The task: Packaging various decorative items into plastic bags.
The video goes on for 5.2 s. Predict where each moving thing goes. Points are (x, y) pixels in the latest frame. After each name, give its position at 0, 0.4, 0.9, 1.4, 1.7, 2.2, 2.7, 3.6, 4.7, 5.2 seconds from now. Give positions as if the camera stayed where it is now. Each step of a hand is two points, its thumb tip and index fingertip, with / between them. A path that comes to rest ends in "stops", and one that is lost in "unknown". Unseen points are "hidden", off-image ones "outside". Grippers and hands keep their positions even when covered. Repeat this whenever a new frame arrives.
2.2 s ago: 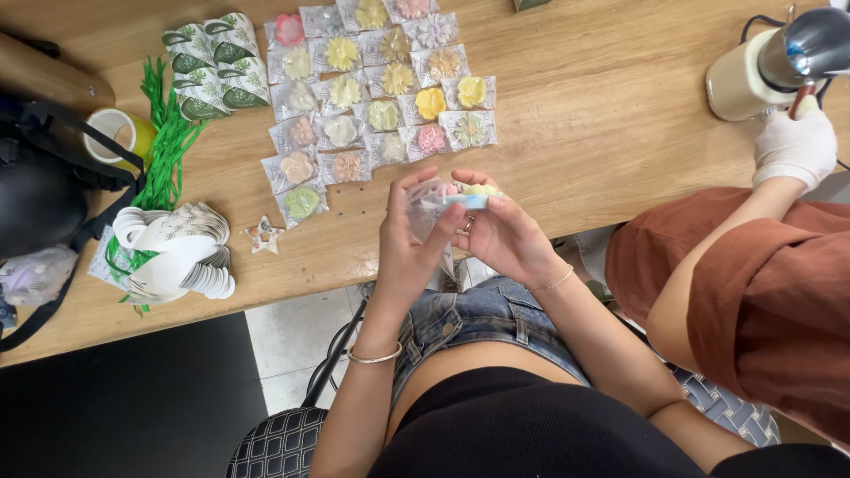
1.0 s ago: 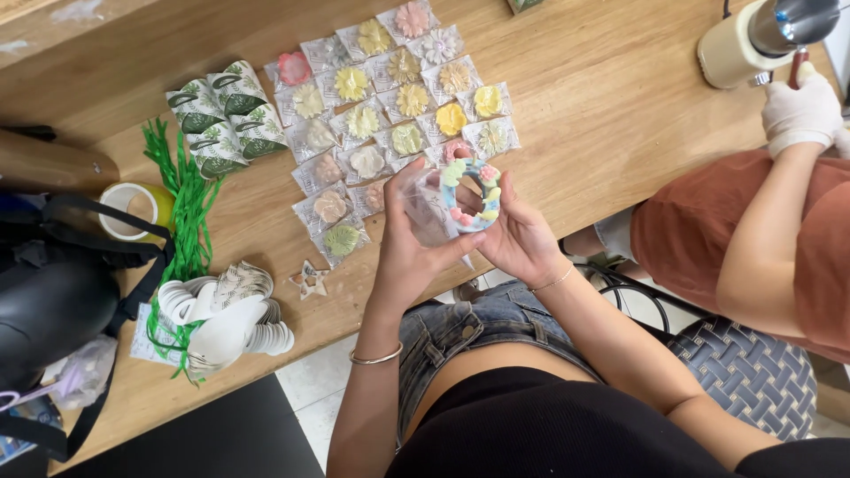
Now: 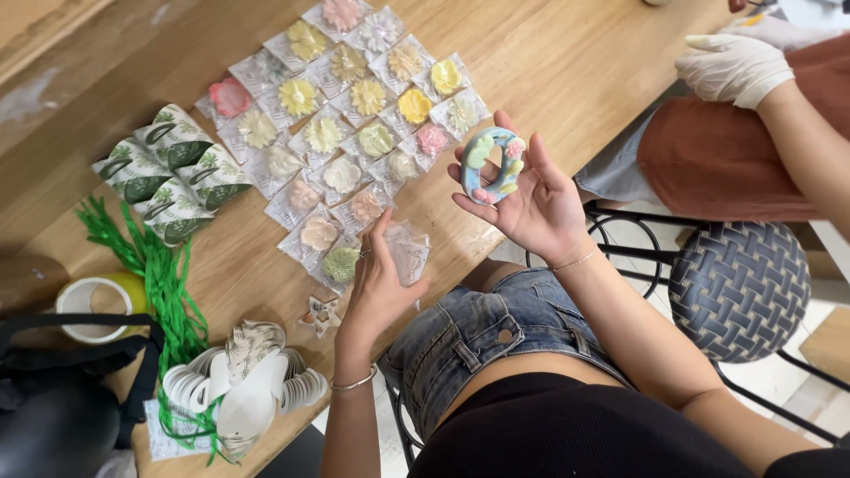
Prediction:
blue floral ring ornament: (491, 165) (489, 170) (483, 143) (453, 144) (465, 155) (489, 174) (503, 165) (517, 162) (542, 143) (542, 137)
clear printed plastic bag: (406, 252) (400, 253) (369, 270) (367, 267) (366, 265) (381, 258) (396, 257) (401, 257) (443, 257) (474, 251)
left hand: (428, 279)/(383, 207) (418, 276)/(377, 208) (389, 289)/(344, 228) (389, 285)/(342, 228) (386, 284)/(343, 226) (400, 277)/(361, 219) (414, 277)/(376, 219) (418, 275)/(381, 218) (459, 277)/(421, 223) (487, 272)/(450, 215)
right hand: (541, 136)/(493, 114) (533, 144)/(491, 121) (537, 111)/(474, 97) (493, 128)/(455, 87) (504, 198)/(474, 98) (519, 211)/(477, 124) (555, 169)/(471, 132) (561, 134)/(472, 181) (516, 184)/(561, 100) (524, 164)/(566, 105)

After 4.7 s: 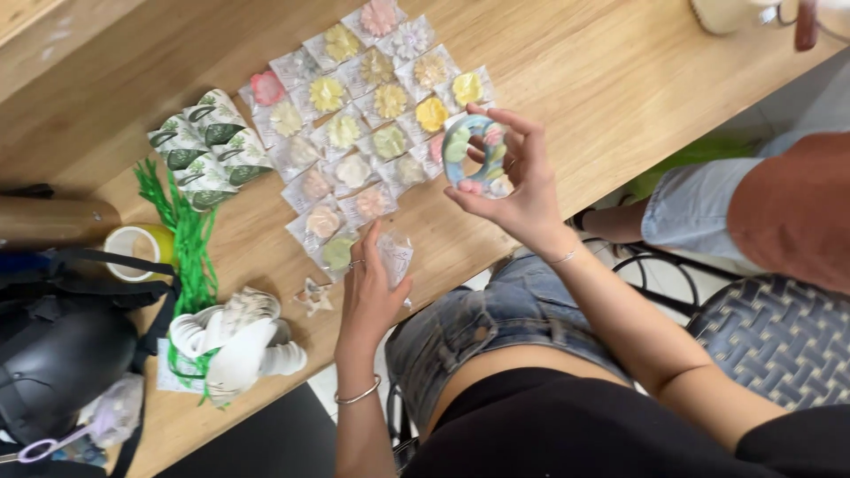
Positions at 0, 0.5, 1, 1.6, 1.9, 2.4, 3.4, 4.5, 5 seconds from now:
blue floral ring ornament: (474, 153) (483, 147) (480, 140) (470, 131) (455, 155) (441, 178) (451, 180) (483, 191) (477, 199)
clear printed plastic bag: (394, 255) (422, 254) (425, 251) (416, 251) (394, 227) (401, 184) (425, 213) (465, 216) (467, 217)
left hand: (410, 277)/(374, 219) (436, 277)/(399, 215) (439, 275)/(403, 215) (431, 275)/(397, 214) (433, 242)/(366, 187) (425, 179)/(392, 143) (429, 202)/(435, 145) (473, 245)/(448, 150) (462, 252)/(451, 148)
right hand: (450, 190)/(493, 111) (471, 173)/(501, 117) (470, 171)/(486, 108) (487, 159)/(478, 128) (451, 188)/(461, 126) (451, 206)/(452, 167) (466, 219)/(473, 186) (534, 175)/(503, 175) (517, 175)/(499, 184)

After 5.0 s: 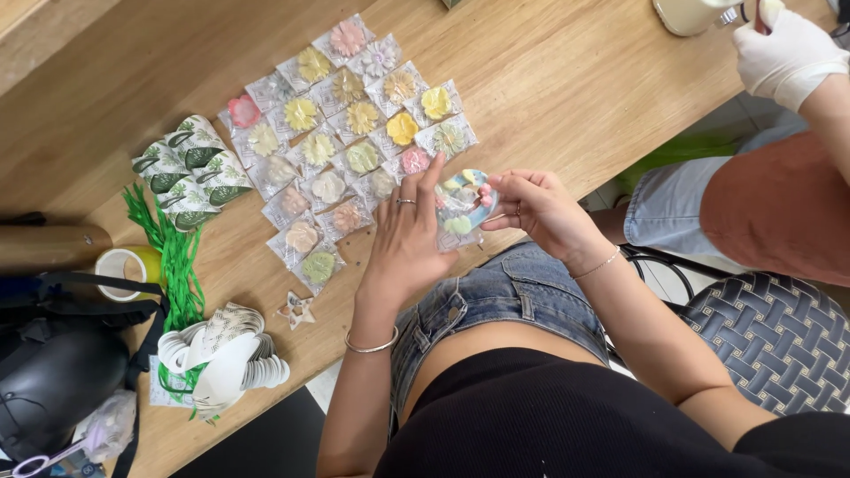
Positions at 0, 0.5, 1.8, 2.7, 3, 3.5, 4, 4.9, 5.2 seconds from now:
blue floral ring ornament: (465, 202) (452, 205) (473, 193) (498, 171) (495, 182) (450, 199) (413, 206) (405, 257) (374, 252)
clear printed plastic bag: (454, 219) (450, 210) (451, 191) (472, 179) (472, 182) (429, 186) (394, 199) (403, 261) (376, 253)
left hand: (452, 254)/(436, 153) (456, 239)/(440, 144) (451, 207)/(443, 181) (488, 203)/(457, 175) (483, 210)/(450, 177) (423, 206)/(412, 186) (390, 228)/(383, 204) (382, 266)/(392, 239) (357, 247)/(363, 239)
right hand: (503, 177)/(486, 187) (485, 187)/(467, 193) (516, 189)/(500, 171) (527, 188)/(518, 164) (535, 171)/(523, 173) (484, 198)/(466, 188) (439, 219)/(432, 201) (443, 255)/(436, 237) (409, 252)/(407, 239)

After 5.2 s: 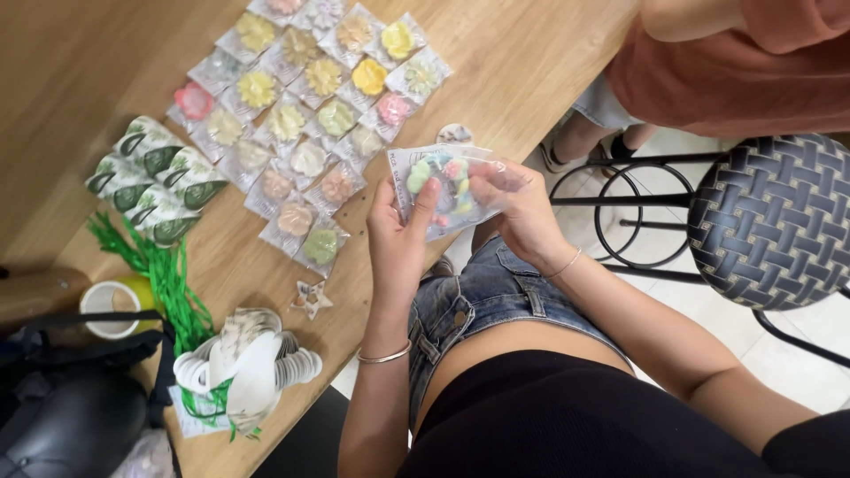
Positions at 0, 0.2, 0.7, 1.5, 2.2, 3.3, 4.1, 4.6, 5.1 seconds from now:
blue floral ring ornament: (442, 190) (423, 204) (415, 185) (488, 155) (503, 124) (500, 113) (495, 130) (473, 167) (433, 216)
clear printed plastic bag: (445, 190) (429, 198) (429, 182) (485, 144) (500, 113) (501, 105) (488, 122) (468, 165) (433, 216)
left hand: (432, 183)/(430, 177) (422, 194)/(416, 184) (394, 212)/(367, 180) (463, 150)/(400, 105) (495, 97)/(472, 95) (468, 93)/(462, 98) (511, 143)/(483, 99) (466, 191)/(443, 155) (430, 235)/(412, 220)
right hand: (475, 183)/(467, 172) (455, 195)/(451, 182) (482, 110)/(437, 148) (507, 138)/(526, 130) (530, 75)/(531, 68) (539, 54)/(516, 48) (509, 76)/(502, 93) (486, 133)/(485, 141) (438, 186)/(439, 189)

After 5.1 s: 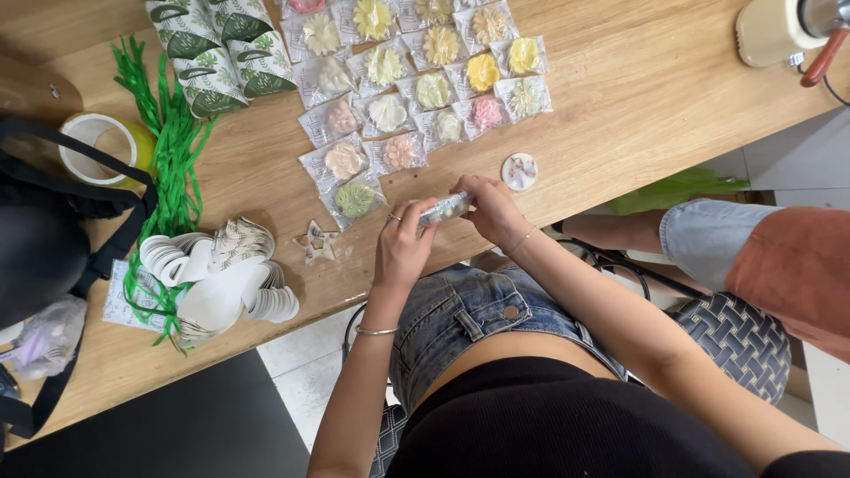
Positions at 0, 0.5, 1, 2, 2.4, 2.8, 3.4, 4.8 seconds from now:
blue floral ring ornament: (445, 208) (410, 201) (403, 186) (369, 190) stops
clear printed plastic bag: (445, 208) (411, 200) (403, 185) (370, 189) stops
clear printed plastic bag: hidden hidden hidden hidden hidden (106, 279) (88, 285) (422, 227)
left hand: (436, 223)/(430, 200) (408, 210)/(390, 198) (396, 202)/(382, 198) (291, 255)/(287, 237) (92, 312)/(85, 319) (116, 298)/(109, 306) (82, 310)/(89, 310) (407, 232)/(366, 170)
right hand: (460, 185)/(459, 187) (434, 172)/(426, 182) (423, 184)/(420, 180) (415, 198)/(427, 177) (369, 233)/(366, 222) (342, 263)/(335, 256) (341, 260)/(337, 254) (432, 226)/(439, 218)

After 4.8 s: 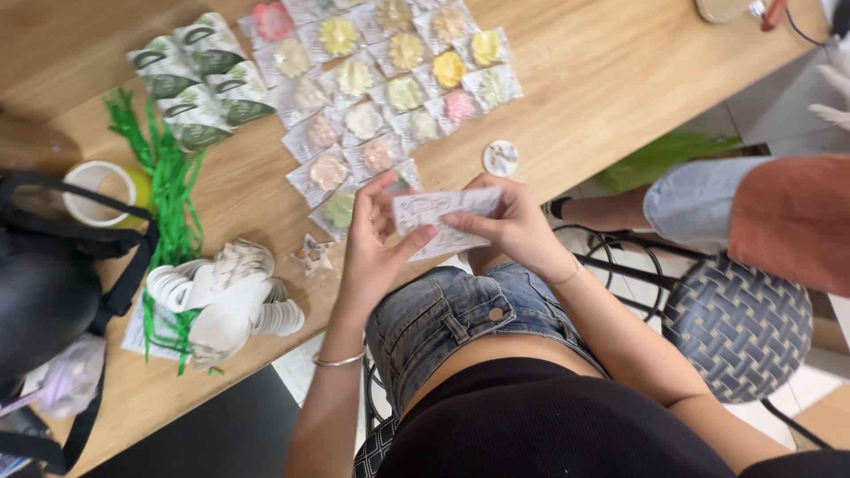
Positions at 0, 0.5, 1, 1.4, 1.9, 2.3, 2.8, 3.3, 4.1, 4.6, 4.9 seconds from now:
clear printed plastic bag: (445, 220) (454, 212) (433, 211) (393, 233) (393, 220) (347, 232) (371, 247) (416, 228) (442, 205) (486, 225) (498, 222)
left hand: (432, 227)/(386, 174) (445, 208)/(430, 193) (428, 227)/(433, 207) (388, 234)/(381, 201) (381, 244)/(362, 222) (322, 233)/(315, 226) (373, 245)/(369, 240) (421, 238)/(416, 231) (525, 206)/(540, 174) (499, 258)/(459, 181) (509, 258)/(475, 177)
right hand: (453, 219)/(459, 211) (478, 202)/(466, 186) (459, 186)/(464, 167) (416, 203)/(422, 184) (417, 189)/(423, 174) (415, 179)/(411, 161) (377, 236)/(366, 219) (436, 222)/(433, 202) (459, 219)/(452, 207) (491, 237)/(457, 214) (497, 230)/(461, 219)

